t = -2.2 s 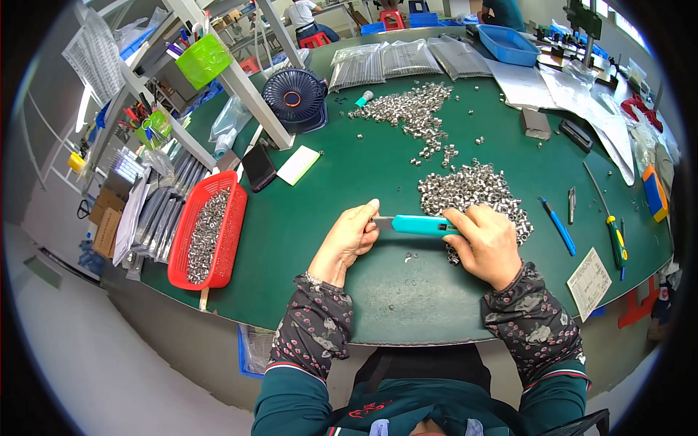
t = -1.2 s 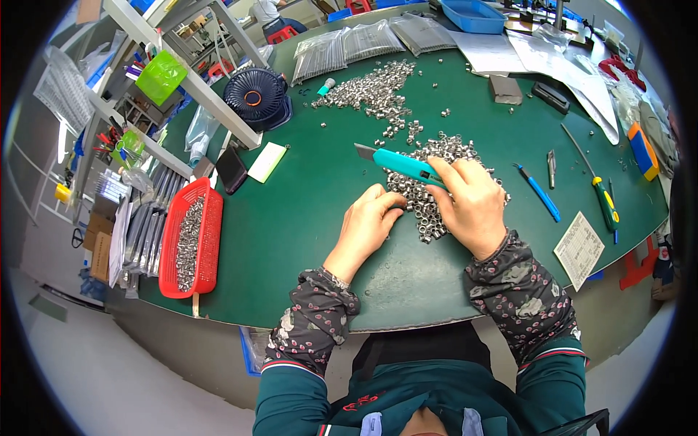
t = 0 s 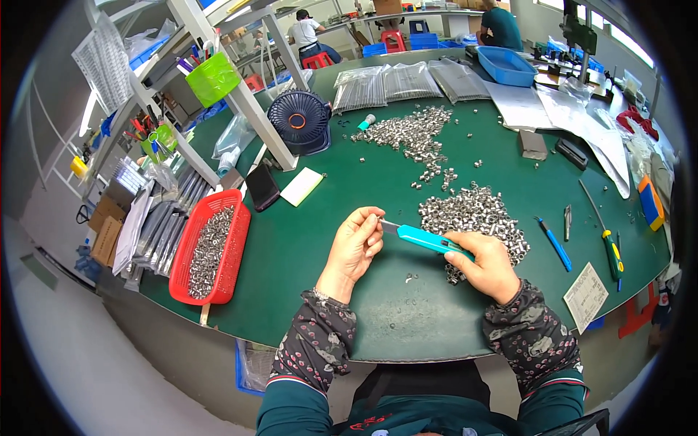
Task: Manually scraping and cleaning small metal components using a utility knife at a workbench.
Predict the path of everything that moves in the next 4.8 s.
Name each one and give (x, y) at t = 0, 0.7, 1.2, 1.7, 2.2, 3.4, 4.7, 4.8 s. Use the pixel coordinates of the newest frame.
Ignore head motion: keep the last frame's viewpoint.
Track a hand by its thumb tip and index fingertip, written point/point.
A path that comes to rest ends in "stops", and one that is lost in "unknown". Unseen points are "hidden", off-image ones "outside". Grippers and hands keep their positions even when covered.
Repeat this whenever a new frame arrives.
teal utility knife: (431, 241) (433, 235) (430, 242) (440, 222) (435, 234) (430, 241) (435, 230) (458, 201)
right hand: (448, 256)/(447, 237) (451, 252)/(452, 232) (447, 258)/(447, 239) (456, 246)/(461, 224) (451, 251)/(454, 232) (448, 256)/(449, 237) (454, 248)/(457, 227) (471, 228)/(475, 207)

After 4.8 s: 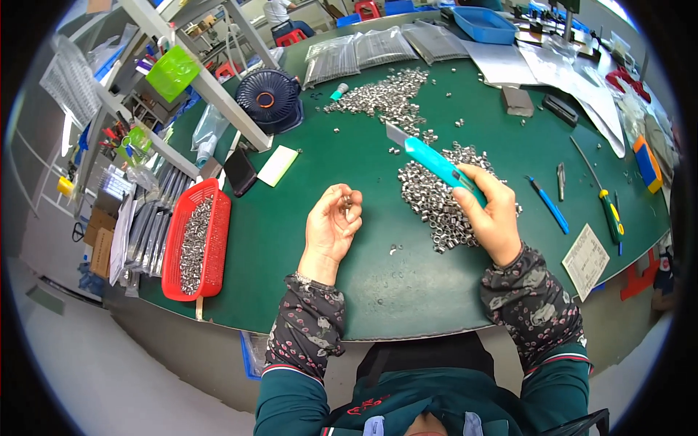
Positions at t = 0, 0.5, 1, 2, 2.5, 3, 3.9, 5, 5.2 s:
teal utility knife: (438, 165) (430, 176) (423, 187) (424, 190) (416, 203) (413, 209) stops
small metal component: hidden hidden (364, 195) (352, 189) (351, 188) (356, 194) stops
left hand: (337, 184)/(347, 190) (413, 220)/(410, 214) (358, 194)/(363, 192) (342, 184)/(354, 191) (342, 186)/(353, 184) (349, 188)/(359, 192) (346, 188)/(355, 187) (350, 189)/(359, 191) (349, 188)/(360, 195)
right hand: (455, 193)/(458, 170) (446, 200)/(451, 176) (442, 209)/(446, 186) (442, 210)/(445, 189) (435, 222)/(436, 200) (434, 226)/(435, 203) stops

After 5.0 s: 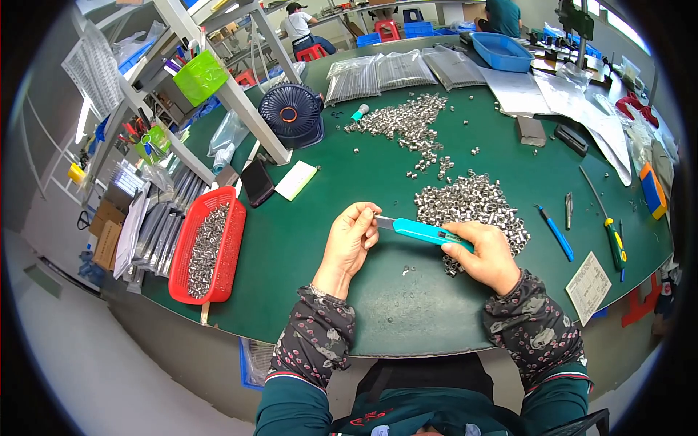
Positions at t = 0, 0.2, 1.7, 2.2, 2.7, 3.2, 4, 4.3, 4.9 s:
teal utility knife: (426, 232) (426, 232) (429, 232) (426, 232) (427, 229) (428, 224) (439, 200) (439, 201) (425, 228)
small metal component: (374, 215) (373, 216) (376, 231) (372, 212) (374, 217) (347, 201) hidden hidden hidden
small metal component: hidden hidden hidden hidden hidden hidden hidden (430, 234) (373, 207)
left hand: (367, 208)/(376, 211) (366, 207)/(376, 215) (377, 218)/(374, 235) (366, 208)/(371, 206) (368, 211)/(376, 210) (337, 198)/(348, 201) (431, 247)/(429, 237) (429, 236)/(424, 232) (364, 207)/(369, 203)
right hand: (444, 248)/(445, 229) (445, 248)/(446, 229) (455, 242)/(450, 220) (446, 247)/(446, 228) (448, 246)/(449, 227) (460, 235)/(448, 216) (467, 225)/(465, 197) (464, 228)/(464, 200) (447, 246)/(444, 226)

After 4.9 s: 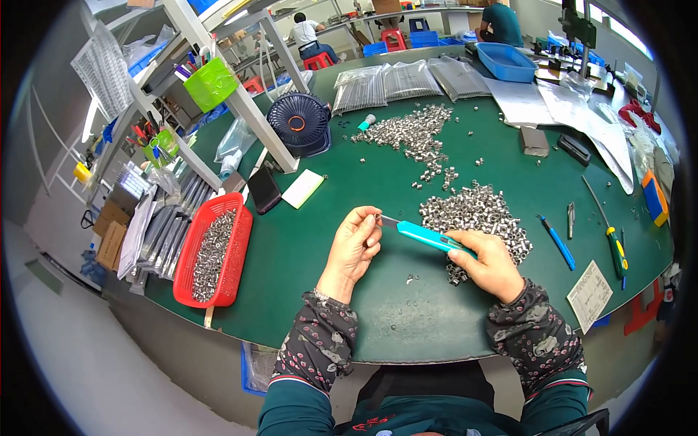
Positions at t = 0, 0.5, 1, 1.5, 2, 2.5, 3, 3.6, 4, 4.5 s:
small metal component: (378, 217) (377, 220) (379, 224) (376, 230) (377, 241) (384, 245) (375, 220) (378, 225) (379, 224) (364, 212)
left hand: (370, 217)/(375, 212) (369, 217)/(378, 218) (370, 215)/(378, 222) (369, 214)/(374, 230) (376, 227)/(370, 242) (385, 236)/(373, 249) (367, 216)/(373, 215) (373, 220)/(379, 218) (372, 218)/(381, 222) (353, 208)/(365, 212)
right hand: (451, 256)/(448, 236) (449, 256)/(447, 240) (452, 256)/(450, 233) (451, 259)/(450, 236) (454, 261)/(450, 235) (465, 248)/(456, 228) (452, 255)/(454, 237) (450, 256)/(452, 239) (454, 255)/(458, 232) (461, 250)/(462, 226)

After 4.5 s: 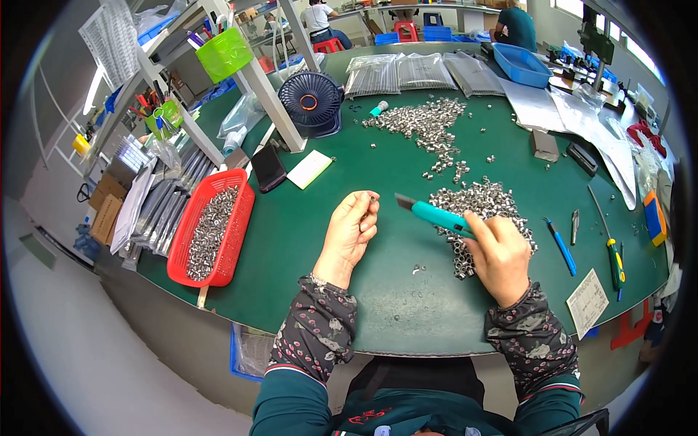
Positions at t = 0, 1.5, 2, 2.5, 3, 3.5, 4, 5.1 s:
teal utility knife: (444, 218) (442, 221) (439, 230) (452, 212) (457, 205) (451, 207) (439, 228) (437, 234)
small metal component: (373, 198) (381, 204) (385, 205) (384, 208) hidden hidden hidden hidden
small metal component: hidden hidden hidden hidden hidden (430, 222) (385, 203) (386, 213)
left hand: (362, 193)/(373, 198) (376, 199)/(385, 201) (379, 203)/(385, 197) (383, 206)/(389, 203) (430, 232)/(430, 214) (426, 226)/(421, 223) (374, 200)/(383, 200) (381, 198)/(384, 215)
right hand: (469, 244)/(473, 220) (464, 244)/(468, 223) (459, 248)/(462, 229) (470, 238)/(477, 217) (474, 232)/(481, 211) (470, 233)/(477, 212) (459, 248)/(462, 228) (459, 251)/(462, 231)

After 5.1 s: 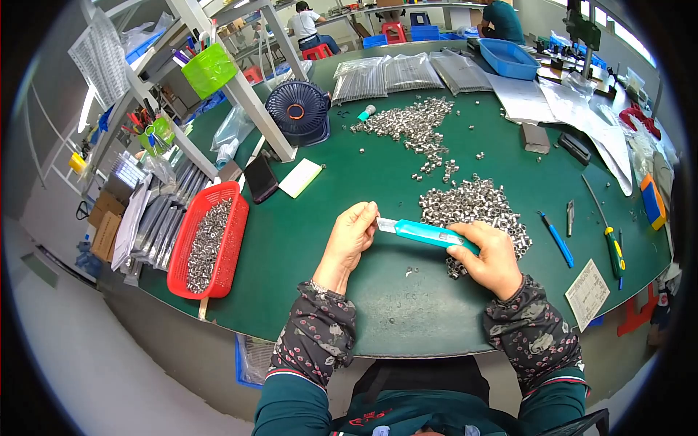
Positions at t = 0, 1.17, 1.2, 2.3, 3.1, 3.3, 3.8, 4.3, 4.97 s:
teal utility knife: (429, 234) (430, 232) (430, 233) (434, 221) (430, 229) (427, 231) (433, 218) (431, 229) (430, 232)
small metal component: (376, 217) (374, 213) (374, 213) (364, 202) (373, 204) (375, 209) (371, 211) (374, 207) (379, 214)
left hand: (371, 202)/(375, 219) (365, 205)/(371, 214) (364, 204)/(371, 210) (354, 198)/(367, 202) (364, 203)/(372, 201) (366, 206)/(373, 205) (364, 201)/(374, 213) (366, 201)/(375, 202) (373, 208)/(380, 211)

